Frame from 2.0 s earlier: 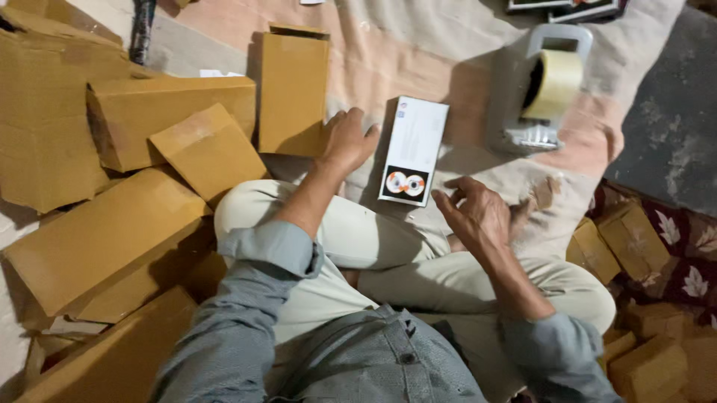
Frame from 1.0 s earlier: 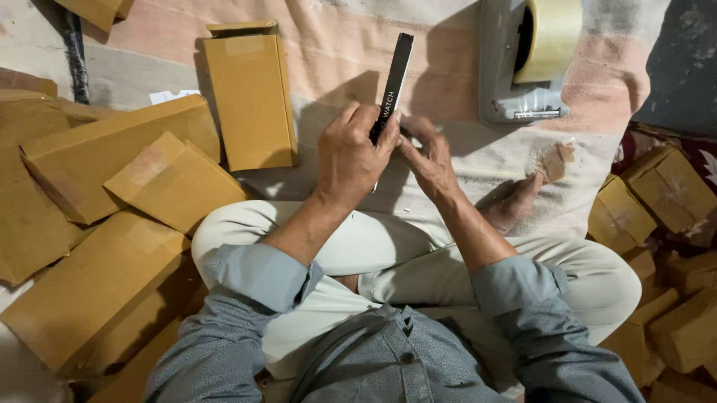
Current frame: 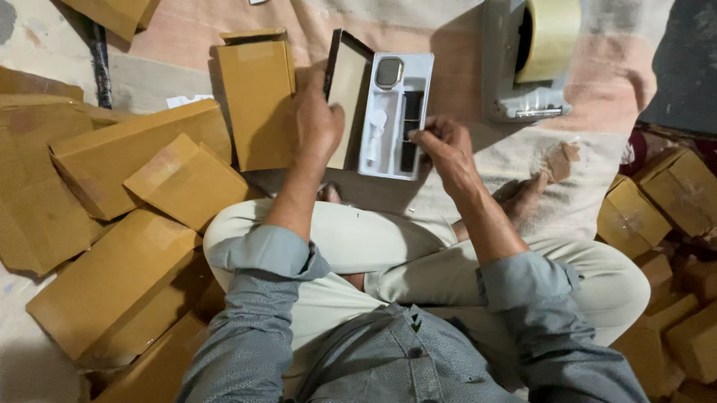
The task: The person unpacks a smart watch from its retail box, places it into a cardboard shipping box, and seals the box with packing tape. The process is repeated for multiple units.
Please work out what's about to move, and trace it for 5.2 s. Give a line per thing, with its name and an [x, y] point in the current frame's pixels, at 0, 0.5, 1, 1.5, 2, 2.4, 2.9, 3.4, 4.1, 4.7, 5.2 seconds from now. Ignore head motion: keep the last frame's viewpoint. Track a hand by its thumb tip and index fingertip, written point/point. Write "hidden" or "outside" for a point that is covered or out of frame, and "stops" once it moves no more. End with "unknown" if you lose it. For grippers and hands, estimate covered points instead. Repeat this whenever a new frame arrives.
white watch box tray: [395, 115] [437, 107] [525, 75] [383, 103] [329, 74] [335, 84] [346, 92] [345, 97] [350, 101] [353, 102] [355, 108]
black ULTRA watch box lid: [346, 101] [299, 46] [339, 59] [298, 59] stops
smart watch body: [389, 73] [407, 76] [426, 80] [426, 80] [413, 87] [432, 110] [422, 87] [421, 91] [435, 92] [443, 97] [440, 102]
long black watch strap: [410, 132] [411, 126] [413, 117] stops
white charging cable: [375, 134] [413, 119] [449, 105] stops
left hand: [332, 100]/[328, 60] [300, 70]/[275, 19] [325, 78]/[342, 23] [367, 83]/[366, 75] [308, 64]/[300, 68] [304, 68]/[312, 64] [324, 74]/[333, 60] [326, 83]/[334, 68] [332, 85]/[339, 68] [335, 85]/[343, 76] [337, 89]/[342, 75]
right hand: [415, 133]/[417, 128] [413, 146]/[449, 86] [572, 103]/[534, 88] [434, 111]/[423, 116] [409, 92]/[429, 72] [466, 97]/[446, 90] [503, 54]/[431, 64] [507, 51]/[434, 63] [441, 89]/[424, 80] [471, 74]/[436, 87] [464, 74]/[413, 87]

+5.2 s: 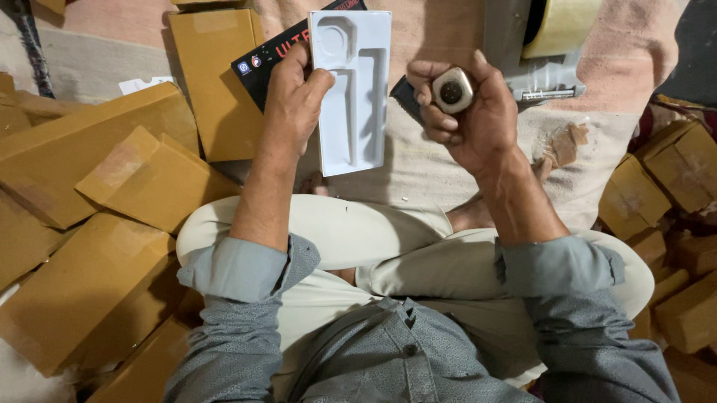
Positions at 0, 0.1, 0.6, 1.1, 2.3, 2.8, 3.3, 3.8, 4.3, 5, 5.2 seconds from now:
white watch box tray: [351, 92] [351, 94] [349, 96] [385, 110] [312, 68] [322, 68] [327, 74] [329, 75] [336, 75] [343, 79] [364, 86]
smart watch body: [451, 91] [448, 91] [442, 81] [430, 76] [266, 15] [287, 15] [299, 20] [302, 21] [308, 22] [317, 26] [344, 32]
long black watch strap: [408, 98] [408, 98] [408, 98] [408, 98] [408, 98] [411, 96] [429, 69] [430, 71] [399, 92] [378, 113] [381, 112]
left hand: [329, 73]/[335, 54] [330, 74]/[336, 55] [328, 78]/[335, 62] [372, 96]/[370, 83] [278, 52]/[271, 22] [285, 55]/[287, 25] [293, 54]/[295, 22] [299, 57]/[301, 25] [302, 61]/[302, 29] [313, 62]/[314, 27] [339, 71]/[339, 42]
right hand: [480, 55]/[418, 69] [463, 64]/[423, 58] [440, 71]/[445, 72] [434, 84]/[449, 74] [466, 90]/[464, 84] [424, 115]/[437, 96] [439, 93]/[456, 75] [435, 97]/[457, 71] [422, 94]/[430, 94] [405, 108]/[404, 109] [409, 104]/[411, 109]

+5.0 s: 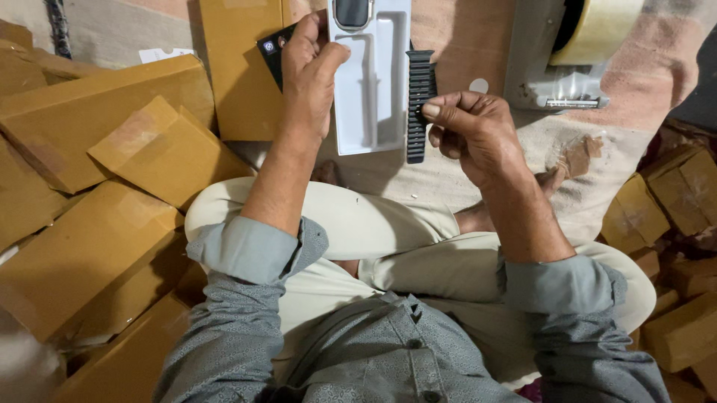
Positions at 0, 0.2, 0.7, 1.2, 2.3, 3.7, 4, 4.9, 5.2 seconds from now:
white watch box tray: [371, 69] [391, 80] [363, 64] [347, 60] [346, 63] [406, 94] [411, 102] [410, 104] [389, 74]
smart watch body: [352, 11] [378, 21] [342, 7] [320, 3] [312, 16] [393, 41] [393, 53] [394, 52] [364, 12]
long black watch strap: [418, 106] [422, 105] [383, 68] [361, 61] [354, 64] [402, 93] [411, 94] [413, 128] [395, 94]
short black buckle strap: [428, 89] [428, 89] [428, 89] [429, 80] [359, 62] [411, 88] [417, 90] [418, 102] [400, 84]
white charging cable: [478, 87] [478, 87] hidden hidden [477, 92] [401, 119] [401, 123] [397, 136] [382, 110]
left hand: [343, 49]/[348, 13] [368, 61]/[371, 31] [336, 41]/[336, 7] [315, 38]/[316, 11] [310, 42]/[308, 27] [389, 82]/[384, 52] [403, 97]/[390, 59] [396, 84]/[395, 65] [368, 49]/[363, 32]
right hand: [432, 106]/[430, 107] [436, 102]/[437, 108] [466, 73]/[469, 90] [432, 91]/[437, 87] [486, 98]/[493, 104] [411, 114]/[402, 124] [407, 118]/[408, 122] [420, 109]/[438, 121] [462, 77]/[460, 83]

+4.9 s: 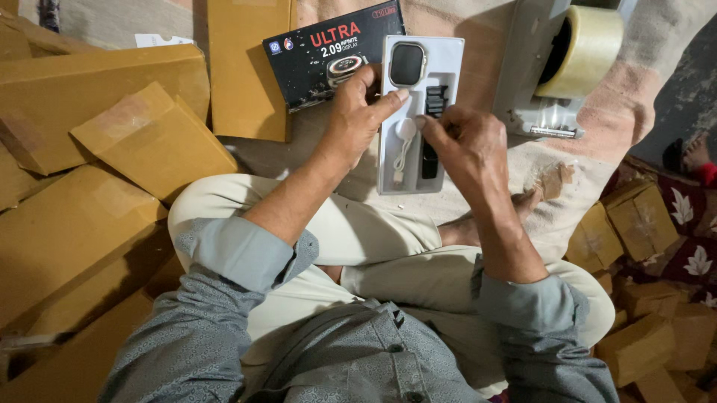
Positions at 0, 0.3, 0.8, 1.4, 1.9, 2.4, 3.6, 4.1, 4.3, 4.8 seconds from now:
white watch box tray: [418, 114] [401, 84] [317, 48] [417, 87] [419, 96] [402, 82] hidden hidden hidden hidden
black ULTRA watch box lid: [335, 56] [335, 56] [401, 78] [484, 106] [531, 92] [529, 84] [415, 91] [519, 79] [568, 92] [544, 199]
smart watch body: [407, 64] [384, 23] outside [398, 31] [408, 40] [387, 24] hidden hidden hidden hidden
long black watch strap: [432, 132] [421, 98] [339, 39] [434, 102] [435, 114] [421, 98] hidden hidden hidden hidden
short black buckle strap: [435, 110] [421, 92] [338, 34] [435, 95] [436, 106] [421, 91] hidden hidden hidden hidden
white charging cable: [403, 143] [391, 117] [314, 70] [406, 120] [402, 130] [391, 116] hidden hidden hidden hidden
brown cardboard shipping box: [247, 65] [247, 65] [247, 65] [247, 65] [247, 65] [247, 65] [247, 65] [247, 65] [244, 71] [365, 83]
left hand: [406, 94]/[406, 76] [384, 58]/[380, 42] [276, 2]/outside [393, 65]/[395, 49] [399, 70]/[400, 52] [381, 60]/[385, 40] [393, 68]/[393, 54] [335, 36]/outside [347, 53]/outside [384, 36]/outside
right hand: [428, 119]/[442, 132] [469, 93]/[465, 99] [359, 84]/[354, 8] [467, 140]/[486, 92] [514, 116]/[477, 103] [505, 117]/[482, 100] [475, 132]/[469, 122] [555, 112]/[560, 99] [617, 109]/[613, 103] [582, 102]/[545, 106]

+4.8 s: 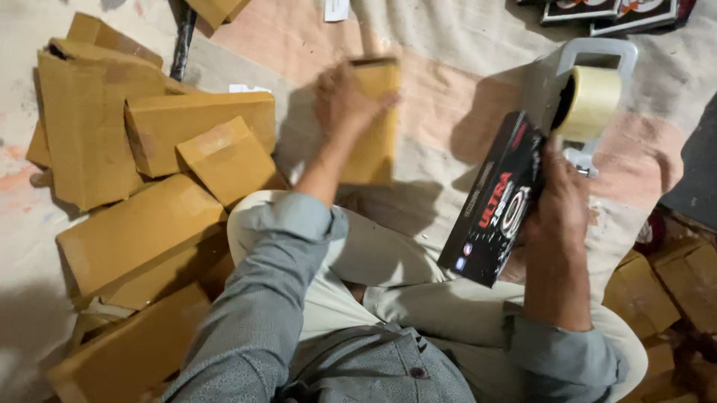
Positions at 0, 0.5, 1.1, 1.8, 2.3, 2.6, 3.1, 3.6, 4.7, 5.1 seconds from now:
black ULTRA watch box lid: [495, 201] [537, 115] [557, 118] [517, 103] [471, 82] [479, 96] [500, 121] [466, 137] [441, 152] hidden
brown cardboard shipping box: [367, 123] [413, 176] [445, 204] [450, 215] [427, 193] [425, 198] [424, 204] [425, 202] [420, 190] [418, 195]
left hand: [397, 97]/[340, 58] [426, 117]/[415, 118] [432, 129]/[428, 141] [443, 151]/[442, 145] [415, 123]/[415, 120] [419, 140]/[419, 131] [426, 169]/[421, 143] [430, 168]/[425, 145] [432, 138]/[426, 120] [428, 149]/[435, 141]
right hand: [557, 141]/[530, 147] [609, 145]/[587, 128] [640, 159]/[626, 151] [524, 156]/[523, 135] [451, 165]/[474, 155] [482, 168]/[492, 134] [503, 161]/[518, 126] [463, 151]/[524, 100] [465, 149]/[463, 135] [453, 154]/[453, 148]

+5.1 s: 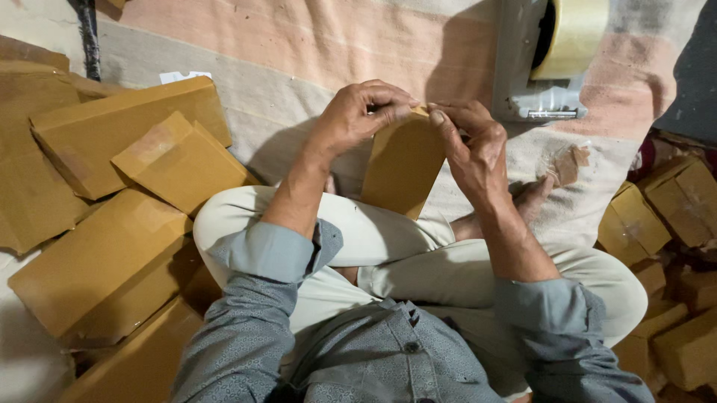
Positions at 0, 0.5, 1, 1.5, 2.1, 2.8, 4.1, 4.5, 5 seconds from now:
brown cardboard shipping box: [403, 163] [398, 162] [404, 147] [404, 147] [404, 147] [414, 153] [437, 154] [436, 161] [437, 174]
strip of clear tape: hidden hidden [551, 94] [545, 115] [534, 126] [469, 152] [445, 124] [445, 137] [441, 153]
left hand: [408, 114]/[415, 103] [413, 129]/[414, 106] [491, 153]/[491, 145] [510, 130]/[527, 119] [524, 124]/[515, 129] [420, 132]/[412, 82] [431, 144]/[417, 103] [437, 150]/[432, 76] [455, 175]/[450, 76]
right hand: [437, 117]/[436, 109] [435, 129]/[439, 106] [569, 95]/[561, 104] [568, 122]/[563, 132] [544, 133]/[538, 145] [472, 148]/[502, 115] [454, 125]/[521, 92] [439, 151]/[460, 120] [469, 125]/[467, 134]

